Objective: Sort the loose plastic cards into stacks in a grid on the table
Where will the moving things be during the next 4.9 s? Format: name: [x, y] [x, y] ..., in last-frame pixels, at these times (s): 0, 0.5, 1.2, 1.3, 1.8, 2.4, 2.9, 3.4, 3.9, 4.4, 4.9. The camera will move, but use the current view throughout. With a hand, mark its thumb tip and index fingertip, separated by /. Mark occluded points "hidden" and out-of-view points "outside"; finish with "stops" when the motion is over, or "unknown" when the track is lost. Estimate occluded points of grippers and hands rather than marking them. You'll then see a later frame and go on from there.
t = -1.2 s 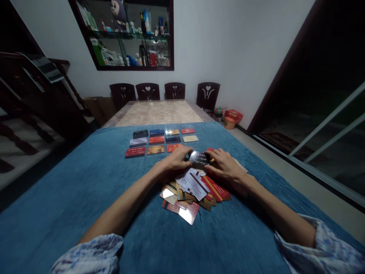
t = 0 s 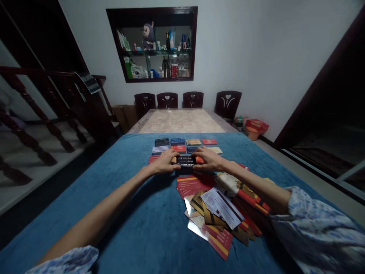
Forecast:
black card with white lettering: [186, 161] [169, 151] [163, 141] stops
left hand: [179, 168]/[181, 158] [164, 158]/[166, 150] [158, 147]/[160, 143] [158, 146]/[160, 142] [158, 145]/[159, 143] [158, 148]/[160, 143] [158, 148]/[160, 144] [158, 147]/[160, 143] [157, 147]/[161, 141] [154, 144]/[159, 138] [168, 142]/[170, 145]
right hand: [193, 168]/[191, 158] [177, 157]/[176, 151] [169, 147]/[168, 141] [169, 146]/[167, 140] [169, 144]/[167, 141] [170, 146]/[166, 142] [168, 147]/[165, 142] [168, 146]/[166, 143] [169, 146]/[166, 143] [172, 142]/[168, 136] [179, 138]/[178, 139]

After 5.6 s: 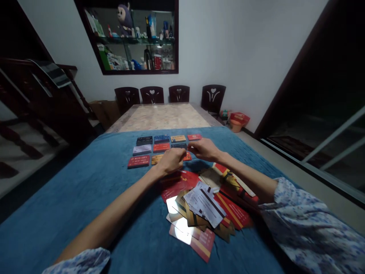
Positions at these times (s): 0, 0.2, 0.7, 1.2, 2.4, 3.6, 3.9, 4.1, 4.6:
cream card: [242, 185] [242, 185] [242, 185] [244, 180] [245, 180] [240, 171] [240, 169] stops
left hand: [181, 158]/[184, 160] [189, 162]/[193, 164] [212, 171]/[214, 172] [233, 183]/[233, 182] [241, 188]/[237, 189] [230, 173]/[234, 174] [227, 169]/[233, 168] [226, 169]/[236, 165] [225, 173]/[235, 167]
right hand: [190, 149]/[188, 150] [199, 152]/[197, 153] [226, 162]/[224, 164] [250, 172]/[245, 173] [249, 190]/[242, 179] [251, 173]/[241, 172] [253, 171]/[243, 169] [253, 171]/[243, 166] [248, 172]/[241, 167]

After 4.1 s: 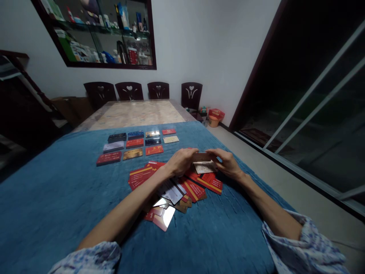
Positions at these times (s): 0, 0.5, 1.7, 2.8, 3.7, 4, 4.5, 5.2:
cream card: [203, 157] [201, 158] [197, 152] [186, 148] [170, 137] stops
left hand: [190, 158]/[199, 154] [190, 161]/[198, 156] [187, 158]/[192, 152] [177, 154]/[181, 147] [165, 144]/[165, 141] [165, 144]/[165, 141] [164, 144]/[166, 144] [165, 146]/[167, 143]
right hand: [211, 157]/[204, 154] [207, 158]/[202, 155] [205, 157]/[202, 147] [195, 151]/[190, 145] [179, 141]/[177, 141] [178, 140]/[176, 140] [177, 139]/[175, 140] [179, 143]/[173, 141]

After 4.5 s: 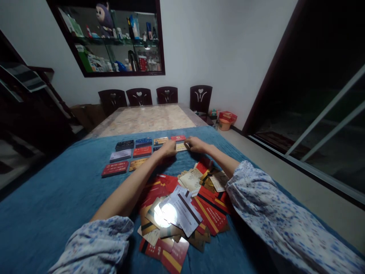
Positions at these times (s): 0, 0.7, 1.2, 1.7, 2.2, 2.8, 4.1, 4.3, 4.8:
left hand: [173, 152]/[176, 152] [174, 154]/[177, 151] [174, 154]/[178, 151] [173, 154]/[177, 151] [177, 151]/[179, 148] [190, 161]/[192, 158] [197, 161]/[195, 158] [203, 166]/[199, 165] [197, 166]/[195, 166]
right hand: [187, 147]/[185, 147] [190, 150]/[183, 149] [193, 148]/[184, 142] [203, 153]/[195, 149] [208, 157]/[201, 154] [205, 162]/[203, 157] [202, 159]/[203, 155] [203, 157]/[206, 153] [206, 158]/[202, 154]

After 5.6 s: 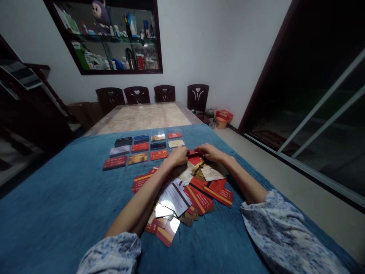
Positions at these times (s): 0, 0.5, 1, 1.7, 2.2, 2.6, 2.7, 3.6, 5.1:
red card with white emblem: [194, 153] [193, 149] [192, 150] [190, 147] [191, 146] [191, 146] [191, 145] [190, 145] [174, 132]
left hand: [185, 158]/[189, 158] [181, 153]/[186, 154] [181, 153]/[185, 154] [180, 149]/[185, 149] [180, 150]/[185, 149] [181, 148]/[185, 142] [181, 148]/[185, 142] [181, 152]/[184, 146] [169, 138]/[171, 137]
right hand: [200, 153]/[194, 153] [202, 151]/[195, 149] [201, 151]/[194, 149] [198, 151]/[193, 141] [198, 149]/[194, 142] [198, 150]/[195, 142] [198, 150]/[195, 142] [196, 152]/[194, 144] [181, 136]/[179, 135]

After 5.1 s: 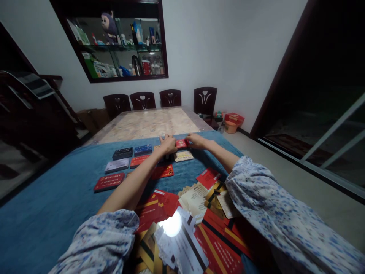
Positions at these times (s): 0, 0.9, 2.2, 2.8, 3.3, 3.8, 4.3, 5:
red card with white emblem: [181, 143] [180, 145] [177, 151] stops
red card with yellow stripe: [148, 208] [148, 208] [148, 208] [148, 208] [146, 212] [145, 211] [146, 205] [144, 199]
left hand: [175, 149]/[176, 147] [176, 152]/[179, 147] [166, 163]/[170, 163] [151, 190]/[156, 189] [137, 219]/[144, 213] [136, 221]/[143, 209] [131, 211]/[141, 208] [129, 206]/[138, 202]
right hand: [188, 146]/[186, 144] [188, 147]/[181, 144] [180, 156]/[177, 158] [163, 188]/[162, 187] [156, 214]/[155, 207] [156, 219]/[157, 212] [157, 204]/[153, 203] [156, 194]/[156, 196]

